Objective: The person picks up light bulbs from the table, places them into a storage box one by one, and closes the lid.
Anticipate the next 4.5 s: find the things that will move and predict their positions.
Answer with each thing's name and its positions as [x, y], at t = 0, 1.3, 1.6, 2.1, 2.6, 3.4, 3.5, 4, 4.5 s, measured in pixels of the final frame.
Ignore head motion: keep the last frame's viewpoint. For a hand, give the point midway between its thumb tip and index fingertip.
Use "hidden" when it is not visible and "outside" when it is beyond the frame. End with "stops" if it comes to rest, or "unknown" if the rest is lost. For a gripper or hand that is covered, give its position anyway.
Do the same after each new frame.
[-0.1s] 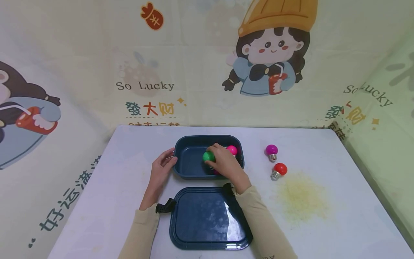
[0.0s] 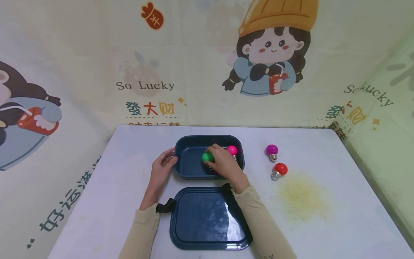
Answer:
right hand: [205, 159] [205, 161] [207, 160] [216, 159] [227, 157] [248, 159] [250, 158] [261, 160] [270, 163]

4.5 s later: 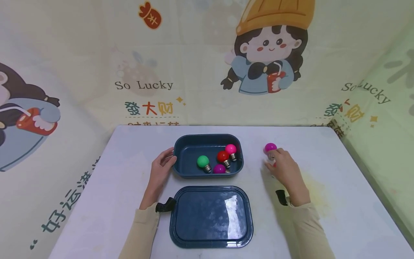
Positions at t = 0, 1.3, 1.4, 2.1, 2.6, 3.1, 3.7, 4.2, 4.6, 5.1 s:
red light bulb: hidden [276, 162] [274, 160] [262, 155] [253, 153] [242, 152] [228, 153] [219, 155] [214, 155] [211, 156]
right hand: [269, 161] [272, 164] [271, 163] [260, 155] [250, 153] [237, 152] [223, 154] [214, 155] [209, 156] [206, 157]

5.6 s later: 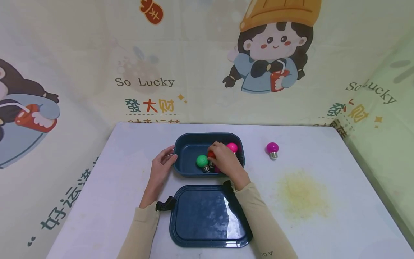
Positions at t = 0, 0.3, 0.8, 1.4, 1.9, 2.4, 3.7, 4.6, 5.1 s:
right hand: [207, 157] [207, 157] [212, 155] [225, 151] [238, 149] [249, 148] [268, 147] stops

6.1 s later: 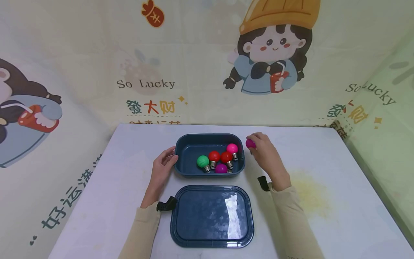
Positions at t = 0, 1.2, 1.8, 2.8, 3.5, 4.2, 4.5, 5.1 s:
purple light bulb: [251, 144] [221, 147] [198, 151] [183, 156] [185, 157] stops
right hand: [249, 146] [218, 150] [194, 154] [180, 158] [181, 158] [182, 158] [182, 157] [188, 158]

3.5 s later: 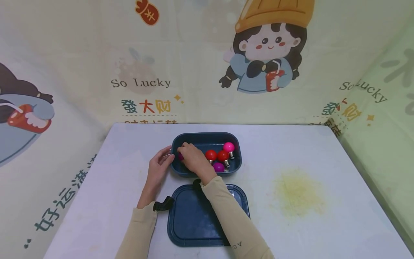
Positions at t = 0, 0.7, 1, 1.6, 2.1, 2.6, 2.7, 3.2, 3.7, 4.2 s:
left hand: [171, 151] [171, 151] [171, 151] [171, 151] [170, 151] [166, 154] [165, 155] [165, 165] [165, 175] [167, 184]
right hand: [178, 158] [178, 157] [178, 157] [185, 158] [196, 157] [215, 160] [219, 161] [234, 168] [241, 179] [244, 187]

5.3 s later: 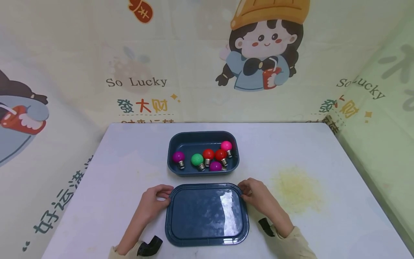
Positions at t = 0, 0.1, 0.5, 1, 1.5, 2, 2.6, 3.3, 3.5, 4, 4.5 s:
dark blue storage box lid: [207, 214] [207, 214] [207, 215] [208, 214] [209, 213] [208, 210] [207, 208] [209, 204] [209, 202] [209, 193] [206, 183]
left hand: [169, 196] [169, 197] [169, 197] [170, 197] [169, 194] [167, 191] [165, 187] [165, 188] [165, 187] [165, 183] [164, 179]
right hand: [241, 195] [241, 195] [241, 195] [242, 193] [243, 189] [244, 191] [246, 191] [246, 189] [246, 188] [248, 186] [247, 183]

